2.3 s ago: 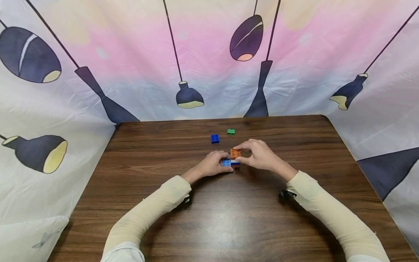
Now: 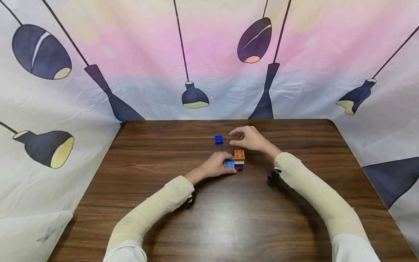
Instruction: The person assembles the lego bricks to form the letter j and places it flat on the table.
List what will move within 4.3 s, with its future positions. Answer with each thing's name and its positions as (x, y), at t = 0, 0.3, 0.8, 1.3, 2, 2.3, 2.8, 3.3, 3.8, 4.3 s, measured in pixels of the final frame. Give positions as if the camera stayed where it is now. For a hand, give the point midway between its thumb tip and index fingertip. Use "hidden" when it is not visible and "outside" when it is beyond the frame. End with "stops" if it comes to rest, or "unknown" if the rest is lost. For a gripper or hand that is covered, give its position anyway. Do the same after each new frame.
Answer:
dark blue square lego brick: (219, 140) (219, 140) (219, 140) (219, 140) (222, 140) (225, 137) (229, 136) (234, 137) (237, 142) (239, 148)
right hand: (225, 139) (220, 139) (216, 139) (214, 139) (217, 139) (220, 137) (224, 137) (230, 137) (232, 141) (233, 148)

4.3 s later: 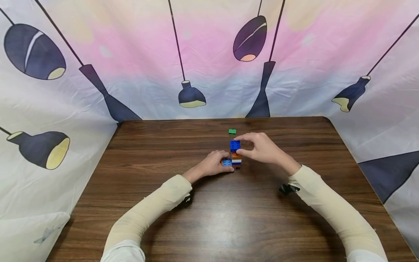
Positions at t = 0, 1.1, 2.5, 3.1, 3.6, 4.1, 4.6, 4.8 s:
left hand: (229, 165) (229, 165) (229, 165) (229, 165) (228, 164) (218, 163) stops

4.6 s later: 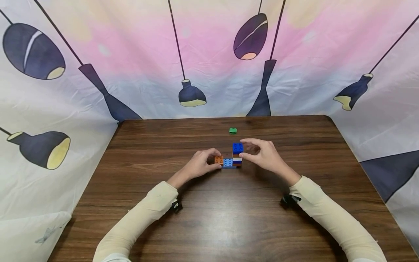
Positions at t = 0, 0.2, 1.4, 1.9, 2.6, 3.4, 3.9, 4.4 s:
dark blue square lego brick: (238, 148) (238, 145) (236, 134) (236, 136) (235, 139) stops
right hand: (235, 148) (235, 146) (233, 136) (233, 138) (233, 141) (235, 133) (233, 130) (230, 130)

